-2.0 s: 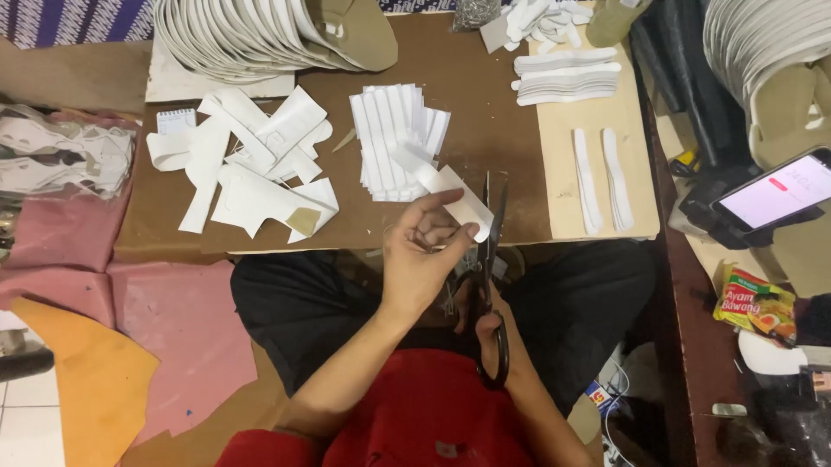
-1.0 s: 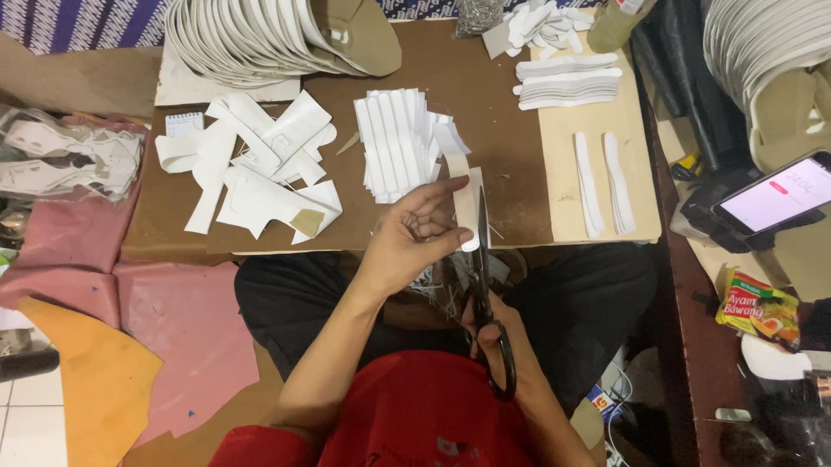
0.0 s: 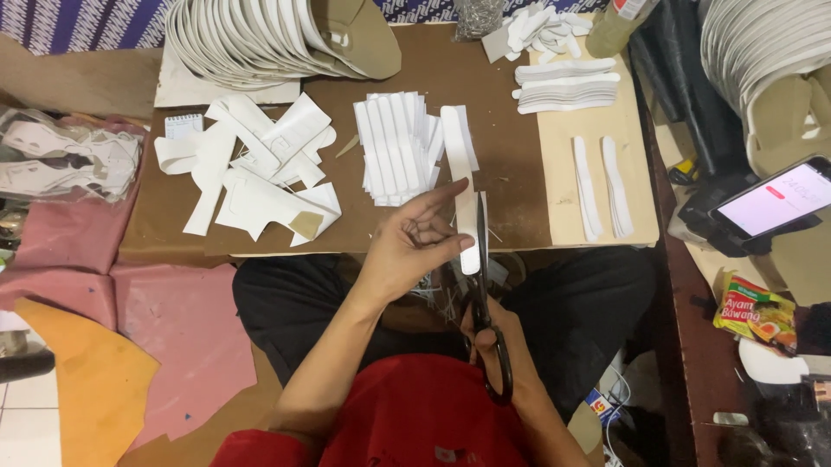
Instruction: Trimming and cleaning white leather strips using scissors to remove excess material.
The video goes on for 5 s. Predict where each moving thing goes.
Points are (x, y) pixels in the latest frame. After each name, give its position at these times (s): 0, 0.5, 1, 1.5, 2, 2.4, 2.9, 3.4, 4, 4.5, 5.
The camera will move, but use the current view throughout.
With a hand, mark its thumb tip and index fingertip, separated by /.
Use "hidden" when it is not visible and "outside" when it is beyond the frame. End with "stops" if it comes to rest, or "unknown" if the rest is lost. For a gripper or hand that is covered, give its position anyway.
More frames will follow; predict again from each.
narrow white leather strip: (464, 189) (471, 196) (465, 192) (473, 202) (470, 208) (465, 215) (470, 235) (473, 244) (472, 240) (476, 257) (473, 260)
right hand: (486, 338)/(466, 334) (497, 339)/(463, 327) (483, 341)/(474, 338) (495, 329)/(456, 311) (485, 332)/(465, 328) (488, 337)/(449, 285) (496, 334)/(450, 290) (493, 332)/(453, 275) (482, 327)/(452, 295) (493, 325)/(461, 313) (484, 323)/(463, 317)

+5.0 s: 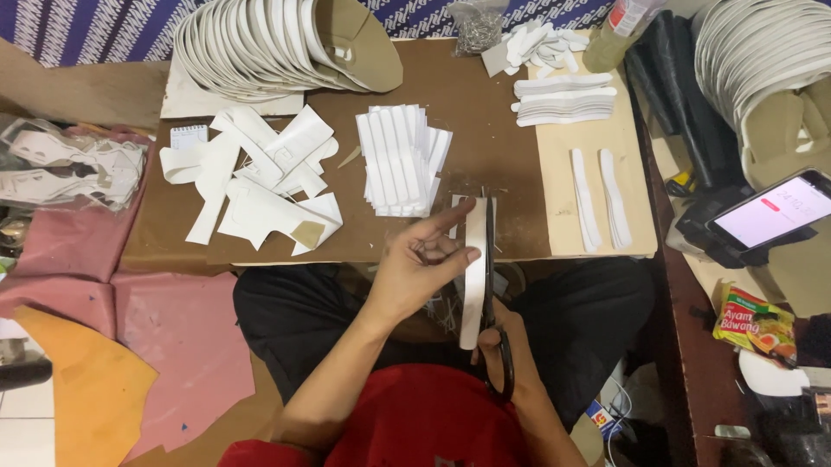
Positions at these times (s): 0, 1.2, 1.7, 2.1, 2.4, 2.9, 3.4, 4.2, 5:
black scissors: (490, 298) (491, 291) (489, 294) (490, 300) (493, 303) (504, 295) (516, 226) (516, 193) (516, 193)
narrow white leather strip: (474, 270) (464, 255) (448, 247) (444, 249) (432, 245) (431, 239) (473, 215) (485, 195) (585, 198)
left hand: (476, 253)/(472, 202) (482, 239)/(479, 254) (475, 240)/(473, 254) (474, 248)/(475, 254) (464, 253)/(467, 254) (457, 227)/(468, 230) (478, 218)/(477, 202) (487, 201)/(481, 184) (469, 230)/(472, 218)
right hand: (484, 333)/(464, 326) (502, 343)/(462, 313) (472, 320)/(479, 335) (499, 351)/(468, 329) (522, 362)/(501, 356) (502, 335)/(511, 340) (471, 242)/(495, 238) (488, 209)/(494, 208) (591, 199)/(593, 192)

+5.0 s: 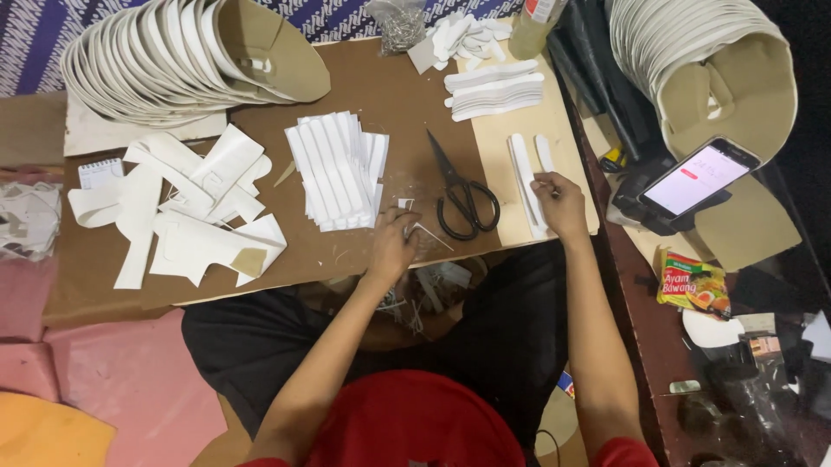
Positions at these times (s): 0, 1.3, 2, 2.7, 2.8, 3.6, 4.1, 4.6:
narrow white leather strip: (527, 184) (524, 186) (514, 178) (516, 174) (514, 172) (519, 171) (516, 188) (516, 188)
left hand: (418, 232)/(420, 219) (413, 229)/(418, 220) (420, 218)/(405, 200) (406, 215)/(403, 202) (407, 212)/(403, 202) (414, 214)/(406, 204) (427, 233)/(424, 204) (427, 247)/(428, 238)
right hand: (533, 186)/(534, 178) (529, 186)/(531, 183) (477, 198)/(497, 189) (509, 189)/(520, 183) (510, 183)/(519, 182) (513, 183)/(531, 174) (500, 179)/(525, 162) (464, 215)/(477, 198)

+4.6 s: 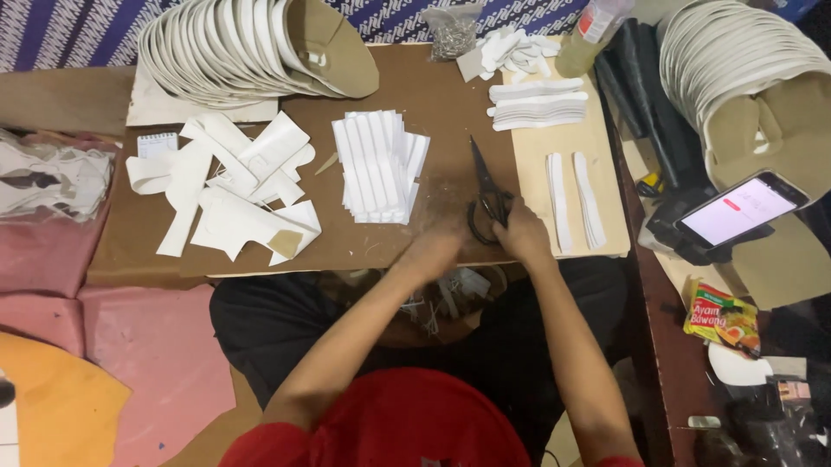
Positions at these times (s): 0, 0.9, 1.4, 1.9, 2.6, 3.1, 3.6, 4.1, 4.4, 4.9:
black scissors: (487, 192) (488, 223) (476, 227) (488, 226) (485, 289) (469, 294) stops
white leather sheet marked with strip outlines: (373, 163) (377, 165) (379, 168) (420, 222) (440, 161) (466, 193) (468, 197) (465, 198) (467, 203) (470, 213)
left hand: (456, 250)/(457, 242) (379, 153)/(357, 116) (360, 138)/(351, 128) (425, 160)/(422, 139) (446, 220)/(439, 166) (456, 245)/(454, 201) (462, 246)/(460, 198) (456, 247)/(454, 204) (454, 242)/(450, 198) (455, 254)/(449, 208)
right hand: (495, 224)/(509, 209) (473, 234)/(490, 237) (463, 235)/(476, 238) (453, 244)/(471, 236) (471, 307)/(466, 296) (461, 305)/(452, 316) (473, 304)/(450, 320) (460, 307)/(451, 329) (467, 306)/(452, 334) (461, 306)/(450, 319)

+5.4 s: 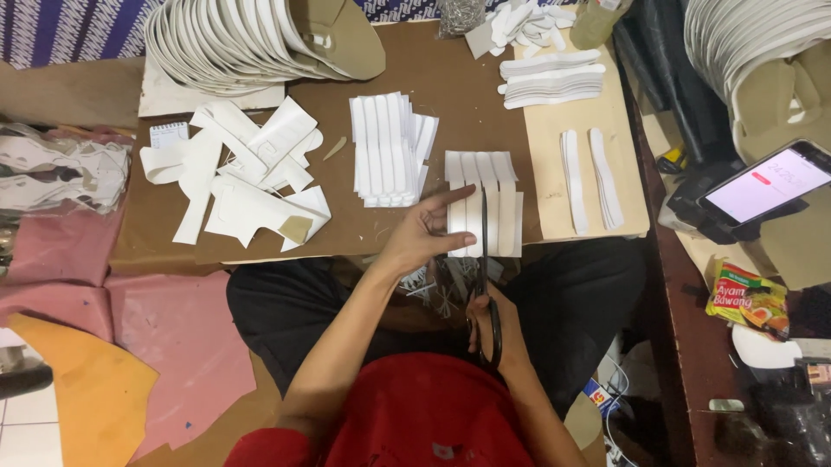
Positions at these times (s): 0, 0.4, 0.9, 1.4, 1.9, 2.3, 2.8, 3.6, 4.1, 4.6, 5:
black scissors: (484, 278) (474, 279) (479, 278) (484, 270) (485, 267) (480, 256) (482, 232) (482, 234) (484, 249) (493, 263) (496, 275)
white leather sheet marked with strip outlines: (483, 201) (466, 189) (475, 203) (481, 210) (482, 215) (475, 219) (477, 197) (440, 191) (439, 214) (442, 208) (443, 202)
left hand: (473, 243)/(466, 191) (459, 203)/(448, 157) (463, 230)/(456, 188) (468, 236)/(461, 192) (475, 238)/(467, 185) (472, 217)/(463, 168) (474, 197)/(465, 150) (476, 167)/(469, 170) (479, 202)/(468, 210) (475, 221)/(459, 225) (474, 231)/(456, 219)
right hand: (477, 284)/(465, 310) (466, 299)/(464, 326) (480, 284)/(462, 315) (484, 283)/(467, 308) (478, 280)/(465, 278) (477, 270)/(456, 283) (473, 245)/(468, 265) (481, 259)/(466, 254) (492, 282)/(463, 273) (507, 300)/(474, 297) (509, 306)/(492, 318)

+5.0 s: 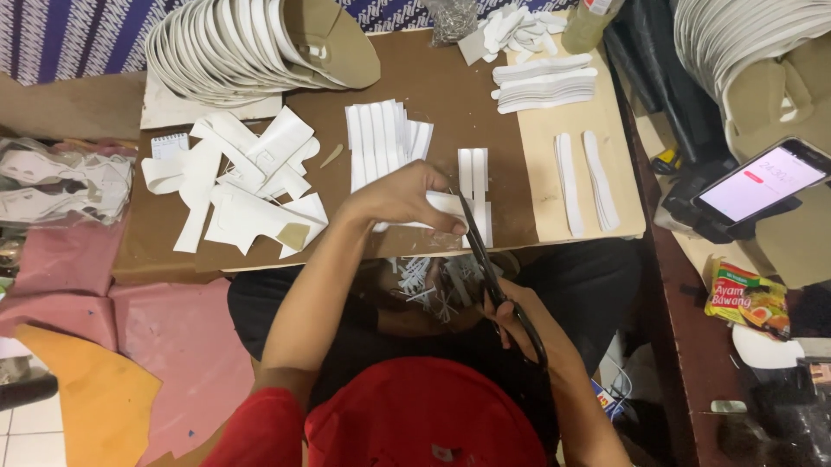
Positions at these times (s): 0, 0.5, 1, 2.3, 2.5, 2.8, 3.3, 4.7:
black scissors: (490, 275) (485, 268) (479, 267) (477, 264) (476, 265) (473, 265) (477, 256) (463, 238)
white leather sheet marked with strip outlines: (435, 204) (471, 169) (467, 179) (465, 168) (466, 168) (460, 176) (468, 183) (453, 189)
left hand: (467, 232)/(449, 220) (478, 203)/(451, 164) (473, 212)/(458, 174) (467, 216)/(461, 172) (467, 217)/(460, 172) (460, 210)/(451, 158) (463, 208)/(455, 166) (446, 181)/(435, 136)
right hand: (502, 305)/(488, 319) (497, 281)/(460, 308) (487, 280)/(448, 285) (480, 280)/(459, 305) (483, 278)/(459, 307) (474, 282)/(462, 312) (480, 269)/(458, 291) (460, 240)/(453, 270)

